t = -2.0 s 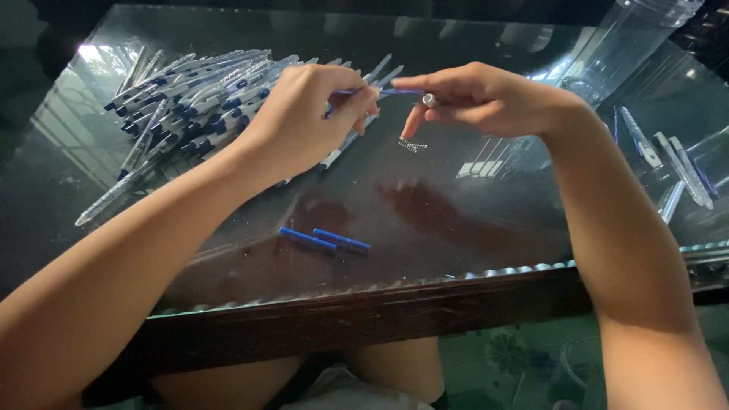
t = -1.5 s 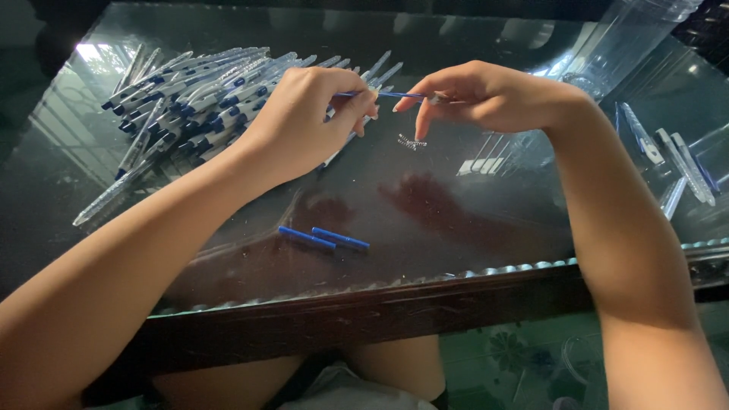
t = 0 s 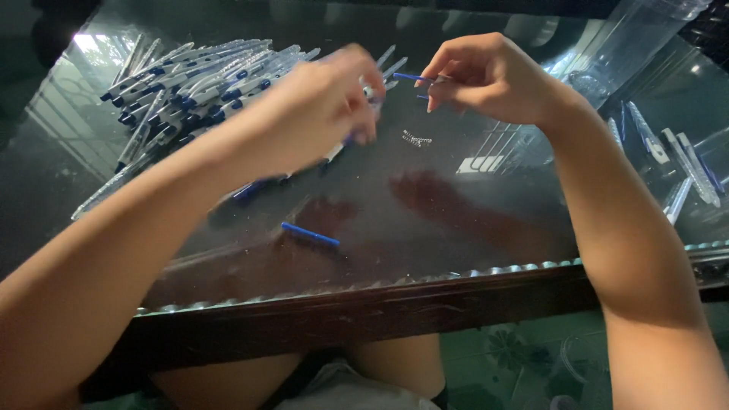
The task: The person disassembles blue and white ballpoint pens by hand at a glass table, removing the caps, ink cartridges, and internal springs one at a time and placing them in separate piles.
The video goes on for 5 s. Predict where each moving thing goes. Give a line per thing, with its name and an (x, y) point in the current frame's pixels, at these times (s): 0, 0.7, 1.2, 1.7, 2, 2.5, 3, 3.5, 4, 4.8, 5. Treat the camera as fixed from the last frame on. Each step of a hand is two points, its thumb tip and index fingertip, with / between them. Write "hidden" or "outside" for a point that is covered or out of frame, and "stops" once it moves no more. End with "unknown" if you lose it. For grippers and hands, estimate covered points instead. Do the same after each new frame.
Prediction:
clear pen barrel with white grip: (453, 83) (437, 112) (437, 81) (414, 84) (416, 93) (315, 47) hidden hidden hidden hidden hidden
thin blue ink refill: (419, 77) (403, 97) (408, 77) hidden hidden hidden hidden hidden hidden hidden hidden
blue plastic pen plunger: (367, 93) (356, 63) (373, 71) (373, 85) (370, 93) hidden hidden hidden hidden hidden hidden
thin blue ink refill: (426, 98) (426, 98) (426, 98) (426, 98) (426, 98) (426, 98) (441, 104) (445, 113) (445, 113) (435, 115) (435, 116)
clear pen barrel with white grip: hidden hidden hidden (627, 203) (627, 203) (627, 203) (627, 203) (627, 203) (627, 203) (454, 94) (430, 116)
left hand: (363, 108)/(377, 100) (347, 48)/(359, 36) (377, 74)/(376, 74) (365, 92)/(369, 79) (378, 95)/(334, 96) (286, 39)/(251, 55) (287, 85)/(264, 82) (353, 176)/(345, 164) (361, 184)/(347, 169) (359, 172)/(348, 162) (363, 170)/(350, 161)
right hand: (432, 93)/(424, 89) (413, 109)/(402, 107) (408, 97)/(398, 78) (390, 101)/(381, 71) (389, 106)/(384, 72) (432, 78)/(426, 51) (440, 102)/(444, 104) (535, 83)/(557, 70) (597, 127)/(627, 126) (431, 124)/(434, 114) (405, 149)/(413, 140)

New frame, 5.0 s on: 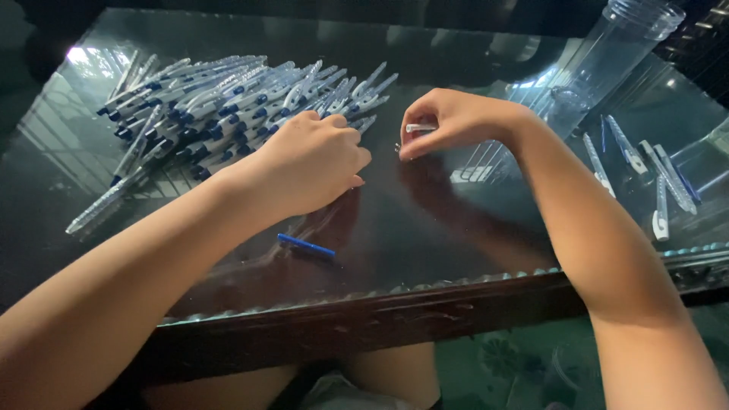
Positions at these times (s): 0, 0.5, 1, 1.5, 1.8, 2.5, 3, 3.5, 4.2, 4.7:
thin blue ink refill: (429, 128) (430, 133) (430, 140) (430, 140) (430, 140) (430, 140) (436, 128) (424, 118) (395, 95) (402, 82)
clear pen barrel with white grip: (427, 128) (438, 123) (427, 109) (408, 127) (411, 118) (445, 116) (461, 108) (447, 99) (433, 110) (428, 99)
left hand: (360, 180)/(347, 171) (370, 168)/(350, 167) (380, 150)/(367, 129) (354, 102)/(356, 117) (372, 106)/(365, 114) (397, 89)/(372, 120) (375, 140)/(350, 145) (354, 95)/(368, 113) (365, 78)/(366, 90) (295, 240)/(302, 212)
right hand: (400, 159)/(408, 150) (418, 146)/(416, 148) (385, 137)/(378, 118) (395, 142)/(364, 121) (398, 133)/(365, 117) (401, 101)/(379, 68) (440, 127)/(446, 132) (405, 109)/(387, 104) (415, 96)/(403, 102) (419, 84)/(416, 89)

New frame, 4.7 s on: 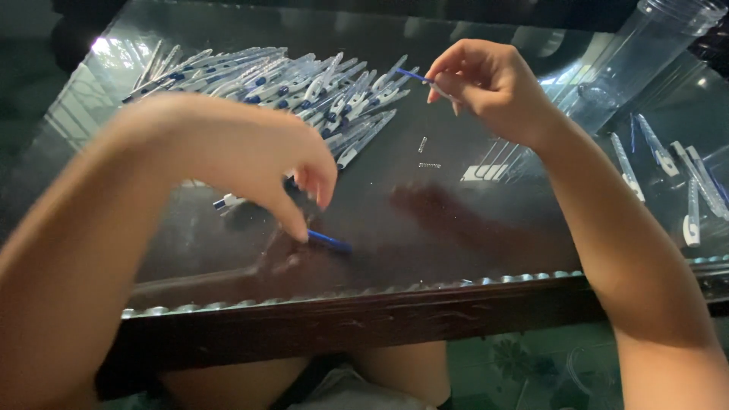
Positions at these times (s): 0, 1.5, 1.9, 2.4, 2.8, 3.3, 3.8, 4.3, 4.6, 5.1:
blue plastic pen plunger: (323, 239) (362, 117) (368, 77) (363, 49) (370, 61) (397, 110) (393, 113) (389, 116) (387, 118) hidden
thin blue ink refill: (419, 77) (407, 113) (409, 104) (414, 88) (416, 84) hidden hidden hidden hidden hidden
clear pen barrel with white grip: (448, 95) (446, 117) (446, 112) (445, 108) (445, 110) (440, 102) (430, 119) (433, 112) (446, 113) (447, 111)
left hand: (305, 236)/(314, 207) (334, 109)/(351, 120) (353, 103)/(355, 96) (380, 57)/(379, 62) (397, 75)/(385, 69) (371, 127)/(416, 98) (406, 120)/(381, 180) (404, 84)/(393, 175) (402, 133)/(362, 144) (412, 107)/(389, 158)
right hand: (436, 79)/(433, 84) (423, 112)/(417, 116) (431, 102)/(423, 109) (428, 87)/(425, 92) (425, 82)/(424, 87) (398, 123)/(415, 94) (392, 132)/(398, 113) (402, 120)/(422, 111) (402, 124)/(413, 104) (403, 120)/(421, 112)

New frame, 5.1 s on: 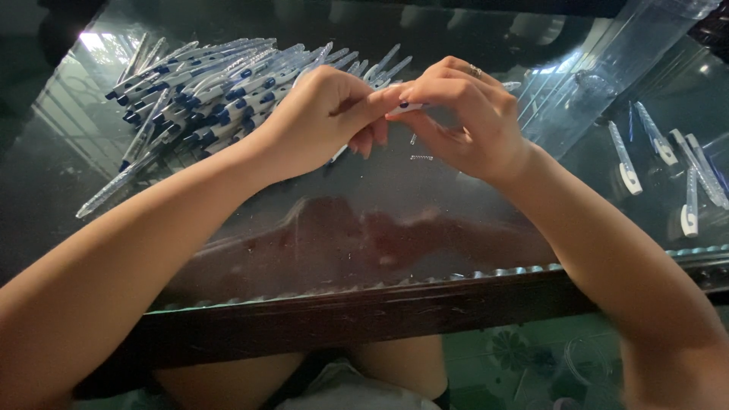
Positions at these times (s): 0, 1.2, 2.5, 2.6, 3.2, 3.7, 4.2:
clear pen barrel with white grip: (439, 100) (341, 17) hidden hidden hidden hidden hidden
clear pen with white grip: hidden hidden (385, 119) (382, 111) (370, 104) (408, 81) (395, 95)
left hand: (403, 96)/(381, 149) (316, 21)/(267, 52) (374, 140)/(382, 110) (360, 131)/(367, 100) (329, 114)/(326, 96) (327, 102)/(323, 86) (356, 92)/(345, 98)
right hand: (394, 110)/(411, 101) (499, 148)/(471, 138) (560, 129)/(589, 110) (571, 125)/(611, 111) (394, 120)/(387, 90) (426, 91)/(415, 87) (396, 98)/(396, 107)

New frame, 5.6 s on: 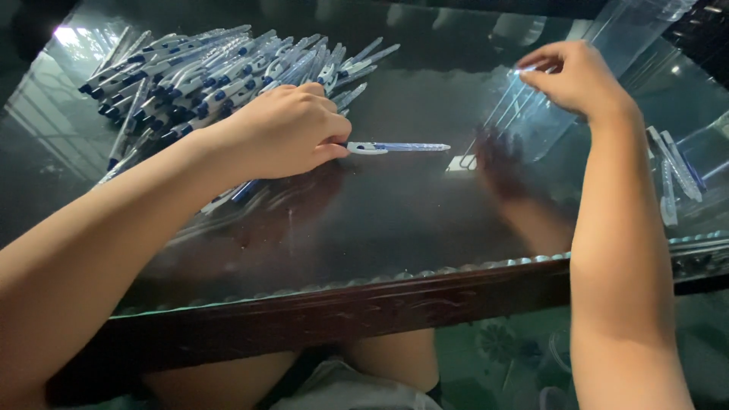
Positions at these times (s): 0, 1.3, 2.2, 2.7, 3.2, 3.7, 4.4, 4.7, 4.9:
clear pen with white grip: (396, 148) (417, 150) (474, 113) (496, 122) (468, 144) (465, 141) (457, 149) (442, 145) (469, 133)
thin blue ink refill: hidden hidden (436, 130) (410, 146) (422, 157) (424, 146) (433, 117) stops
blue plastic pen plunger: hidden (376, 144) (388, 141) (351, 140) (335, 109) (353, 149) (346, 156) stops
small metal spring: hidden hidden hidden (437, 147) hidden hidden (442, 164) (428, 176) (428, 176)
left hand: (343, 152)/(327, 156) (365, 144)/(339, 148) (357, 141)/(329, 166) (314, 131)/(311, 139) (295, 98)/(300, 104) (345, 176)/(308, 165) (377, 94)/(389, 106) (386, 87)/(395, 84) (348, 95)/(340, 77)
right hand: (526, 73)/(522, 66) (415, 153)/(407, 159) (460, 123)/(455, 114) (490, 128)/(476, 125) (448, 162)/(452, 167) (450, 155)/(459, 161) (440, 163)/(463, 169) (443, 161)/(437, 147) (471, 142)/(472, 134)

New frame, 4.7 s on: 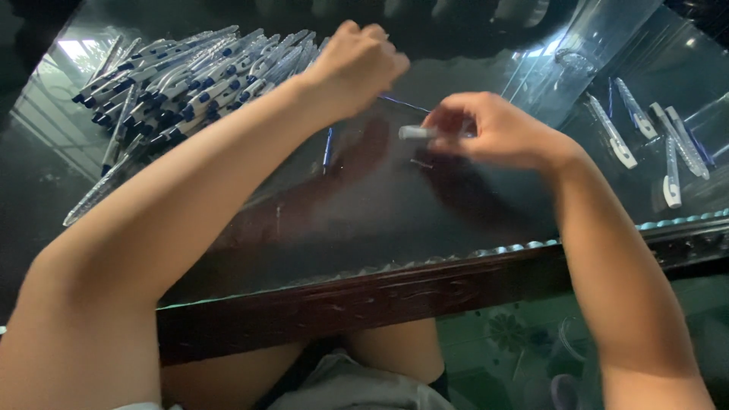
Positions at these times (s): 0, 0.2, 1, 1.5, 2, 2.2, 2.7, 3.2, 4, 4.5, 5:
clear pen with white grip: (433, 133) (462, 120) hidden hidden hidden hidden hidden hidden hidden hidden hidden
clear pen with white grip: hidden hidden hidden (388, 66) (393, 93) (398, 91) (409, 84) (403, 91) (429, 75) (432, 77) (419, 114)
blue plastic pen plunger: hidden hidden hidden hidden hidden hidden (371, 79) (369, 88) (378, 83) (315, 130) (356, 160)
left hand: (376, 78)/(385, 74) (338, 88)/(329, 70) (368, 60)/(365, 59) (375, 56)/(371, 64) (368, 76)/(361, 92) (365, 83)/(351, 106) (367, 100)/(344, 81) (361, 70)/(334, 122) (361, 75)/(326, 118) (298, 135)/(257, 148) (374, 101)/(370, 114)
right hand: (433, 149)/(428, 136) (464, 129)/(465, 121) (412, 107)/(423, 79) (383, 90)/(398, 72) (401, 89)/(392, 98) (395, 96)/(380, 93) (416, 92)/(383, 76) (403, 98)/(372, 79) (414, 79)/(389, 69) (439, 89)/(404, 75) (424, 121)/(405, 129)

